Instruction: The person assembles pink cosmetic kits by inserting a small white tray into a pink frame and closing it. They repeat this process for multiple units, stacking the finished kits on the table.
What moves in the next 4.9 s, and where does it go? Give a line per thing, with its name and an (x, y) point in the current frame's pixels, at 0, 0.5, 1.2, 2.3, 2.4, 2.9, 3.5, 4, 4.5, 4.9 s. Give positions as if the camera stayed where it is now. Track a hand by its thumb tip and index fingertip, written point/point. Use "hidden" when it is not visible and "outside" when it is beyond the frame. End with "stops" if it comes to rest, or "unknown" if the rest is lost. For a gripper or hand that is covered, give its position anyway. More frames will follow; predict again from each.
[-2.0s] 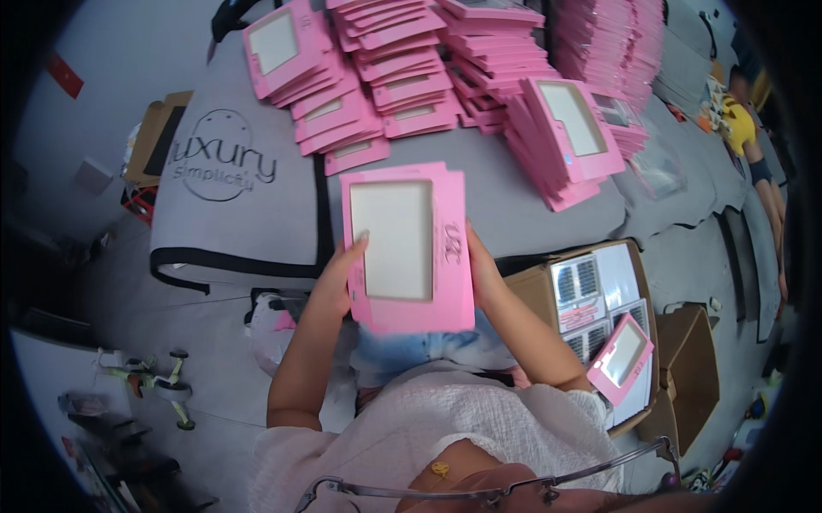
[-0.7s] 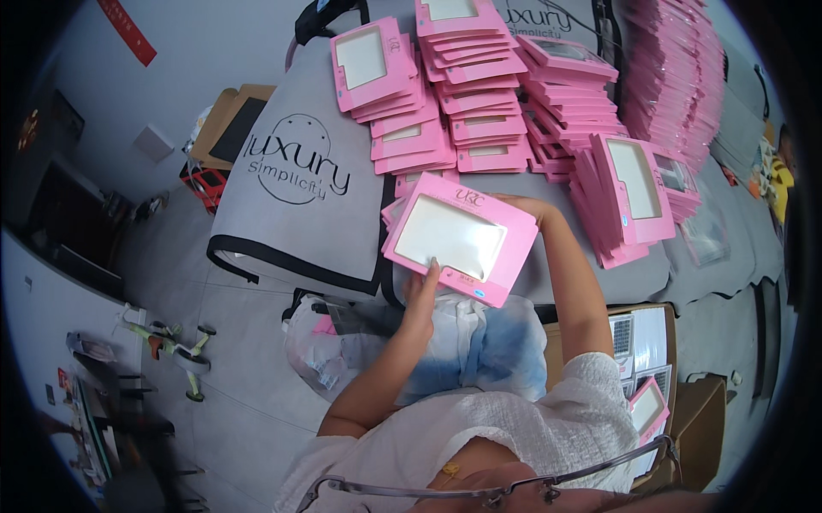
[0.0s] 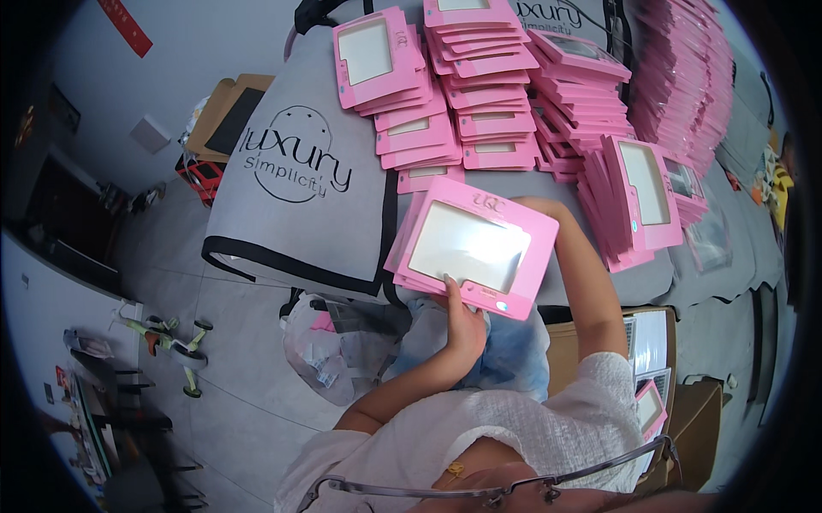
stack of pink window boxes: (475, 249) (447, 215) stops
small bunch of pink window boxes: (375, 56) (375, 56) (375, 56) (375, 56) (375, 56) (399, 130) (349, 82) (367, 85) (363, 24) (366, 30)
left hand: (444, 282)/(452, 272) (402, 234)/(431, 227) (406, 292)/(406, 287) (389, 278)/(371, 269) (392, 281)/(374, 269) (382, 151)/(340, 135) (342, 101)/(319, 96) (333, 77)/(344, 86) (261, 76)/(280, 83) (266, 81)/(285, 86)
right hand: (493, 209)/(481, 218) (499, 162)/(492, 166) (567, 486)/(523, 456) (626, 341)/(625, 326) (625, 341)/(624, 327) (632, 360)/(631, 348) (602, 268)/(600, 251) (379, 101)/(380, 91) (343, 38)/(353, 42) (342, 87)/(342, 92)

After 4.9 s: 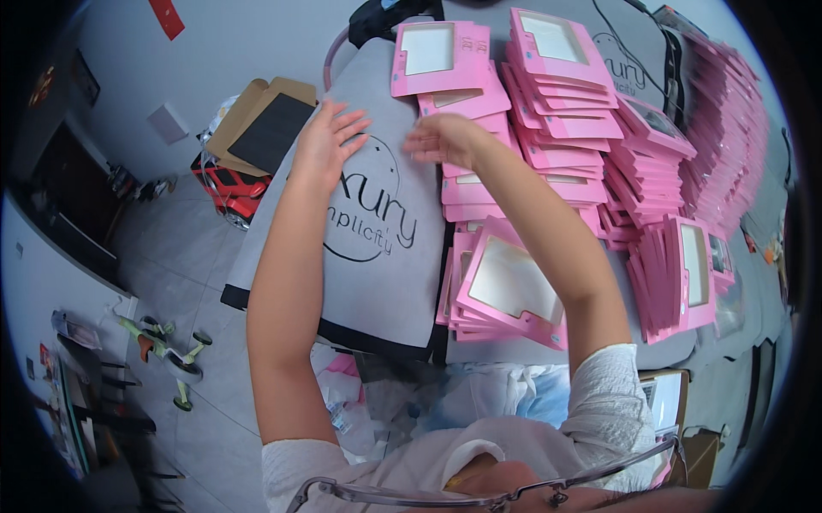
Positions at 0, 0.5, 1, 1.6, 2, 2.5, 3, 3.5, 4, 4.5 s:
pink window box: (661, 475) (661, 475) (634, 474) (660, 455) (607, 368) (530, 282) (512, 267) (526, 269) stops
left hand: (328, 97)/(345, 107) (470, 222)/(495, 234) (560, 427)/(560, 441) (556, 424)/(556, 432) (516, 398)/(530, 398) (495, 320)/(487, 272) (424, 285)/(413, 260) (537, 420)/(545, 404) (589, 448)/(591, 447) (594, 429)/(595, 428)
right hand: (415, 122)/(410, 126) (687, 405)/(684, 394) (645, 469)/(660, 474) (670, 468)/(668, 460) (630, 327)/(624, 300) (581, 246)/(585, 234) (578, 258)/(565, 248) (641, 412)/(645, 413) (630, 412)/(635, 420) (624, 414)/(629, 410)

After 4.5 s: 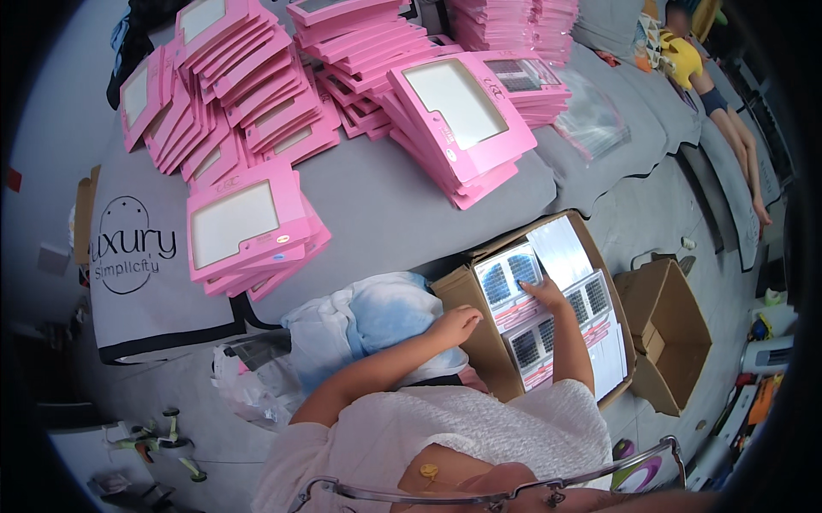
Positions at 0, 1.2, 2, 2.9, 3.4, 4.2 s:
pink window box: (245, 222) (245, 222) (245, 222) (245, 222) (256, 211) (302, 320)
stack of white lash trays: (512, 286) (524, 278) (386, 286) (325, 240) (274, 291) (274, 291)
white lash tray: hidden hidden hidden (347, 219) (347, 222) (329, 263)
left hand: (477, 319)/(480, 317) (480, 306)/(457, 264) (382, 306)/(390, 290) (406, 267)/(412, 268) (218, 228)/(197, 226) (255, 344)/(277, 329)
right hand: (521, 285)/(533, 276) (549, 307)/(553, 255) (418, 251)/(404, 226) (443, 211)/(445, 200) (441, 199)/(456, 193) (456, 220)/(456, 208)

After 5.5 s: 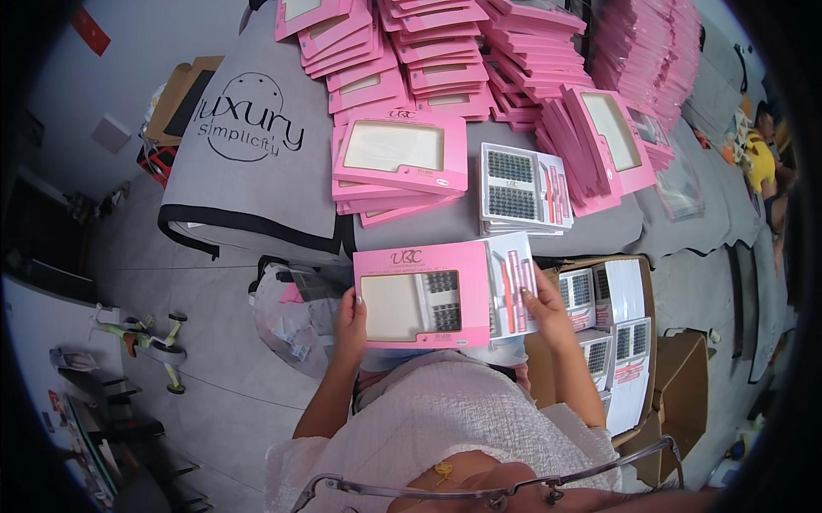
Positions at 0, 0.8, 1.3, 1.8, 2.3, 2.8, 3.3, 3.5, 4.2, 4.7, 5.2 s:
pink window box: (420, 298) (438, 318) (438, 318) (438, 318) (438, 318) hidden hidden hidden hidden hidden hidden
white lash tray: (478, 292) (425, 331) (425, 331) (425, 331) (425, 331) hidden hidden hidden hidden hidden hidden
pink window box: (401, 150) (401, 149) (397, 155) (385, 218) (424, 280) (442, 319) (442, 319) (442, 319) (442, 319) (442, 319) hidden
white lash tray: (524, 186) (526, 187) (520, 218) (519, 239) (413, 294) (433, 328) (433, 328) (433, 328) (433, 328) (433, 328) hidden
pink window box: hidden hidden hidden (387, 149) (387, 149) (387, 149) (383, 160) (368, 169) (383, 238) (401, 277) (423, 293)
white lash tray: hidden hidden hidden hidden (525, 190) (525, 190) (530, 204) (527, 202) (516, 229) (513, 254) (465, 293)
left hand: (360, 298)/(366, 290) (346, 140)/(325, 126) (362, 152)/(347, 149) (328, 206)/(330, 190) (366, 296)/(363, 276) (355, 245)/(333, 220) (340, 164)/(329, 164) (321, 179)/(318, 175) (327, 246)/(343, 241) (343, 275)/(353, 275) (353, 293)/(366, 288)
right hand: (526, 291)/(525, 261) (558, 195)/(572, 206) (563, 219)/(566, 207) (568, 240)/(569, 209) (504, 276)/(488, 265) (554, 204)/(573, 207) (559, 210)/(577, 208) (555, 210)/(570, 211) (570, 234)/(578, 195) (548, 257)/(550, 221) (516, 284)/(515, 258)

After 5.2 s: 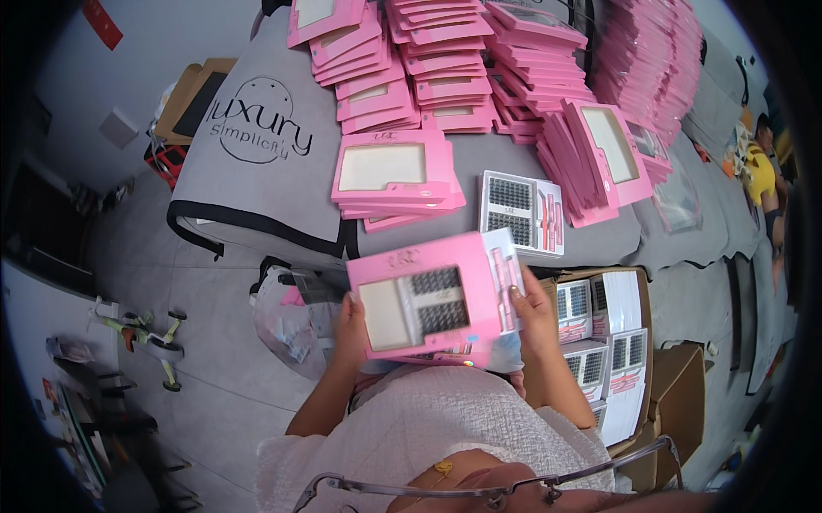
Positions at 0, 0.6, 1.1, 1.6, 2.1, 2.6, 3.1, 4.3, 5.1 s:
pink window box: (423, 296) (433, 321) (433, 321) (433, 321) (433, 321) (433, 321) hidden hidden hidden
white lash tray: (462, 295) (426, 327) (426, 327) (426, 327) (426, 327) (426, 327) hidden hidden hidden
pink window box: (392, 167) (392, 167) (390, 167) (380, 201) (392, 241) (424, 277) (435, 326) (428, 333) hidden
white lash tray: (521, 213) (521, 213) (532, 212) (503, 226) (510, 279) (456, 282) (426, 337) (420, 332) hidden
pink window box: hidden hidden hidden hidden (393, 174) (393, 174) (393, 174) (386, 245) (433, 320)
white lash tray: hidden hidden hidden hidden (518, 212) (518, 212) (518, 212) (502, 262) (428, 328)
left hand: (355, 295)/(367, 291) (369, 278)/(352, 266) (353, 167)/(331, 170) (327, 206)/(332, 197) (342, 243)/(347, 227) (374, 298)/(356, 264) (378, 325)/(366, 297) (347, 241)/(343, 217) (389, 328)/(369, 297)
right hand: (513, 290)/(512, 265) (558, 239)/(570, 235) (556, 230)/(563, 236) (545, 245)/(544, 222) (561, 270)/(558, 244) (512, 279)/(514, 250) (547, 253)/(571, 244) (543, 281)/(549, 235) (549, 249)/(559, 238)

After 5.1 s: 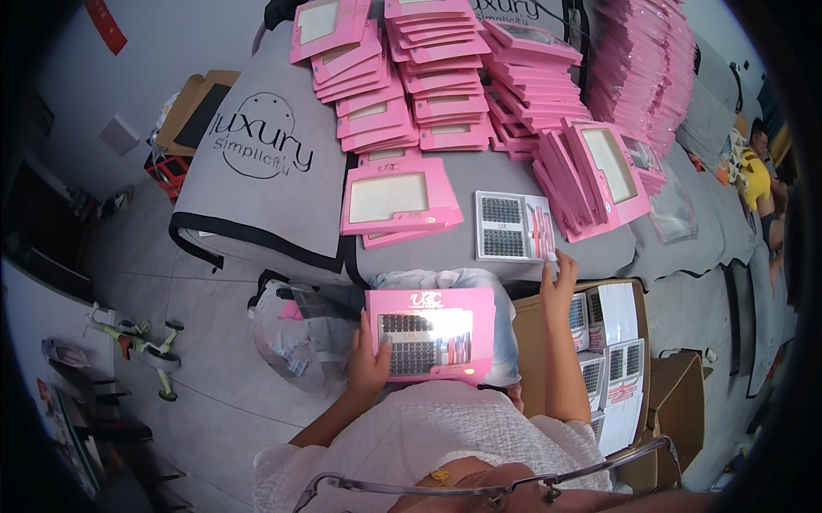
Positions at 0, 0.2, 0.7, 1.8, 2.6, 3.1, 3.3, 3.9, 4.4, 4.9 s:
pink window box: (397, 196) (397, 196) (404, 190) (416, 215) (420, 334) (425, 343) stops
white lash tray: (514, 227) (515, 225) (505, 234) (533, 241) (411, 346) (413, 352) stops
left hand: (387, 342)/(368, 312) (365, 299)/(346, 274) (362, 205)/(345, 208) (371, 208)/(367, 186) (373, 345)/(354, 315) (353, 237)/(337, 226) (367, 218)/(346, 212) (364, 214)/(362, 215) stops
right hand: (545, 264)/(554, 253) (532, 249)/(561, 242) (535, 251)/(545, 247) (575, 255)/(578, 230) (471, 338)/(471, 313) (578, 327)/(587, 319) (567, 325)/(589, 327) (568, 328)/(581, 331) (566, 331)/(581, 331) (570, 338)/(577, 334)

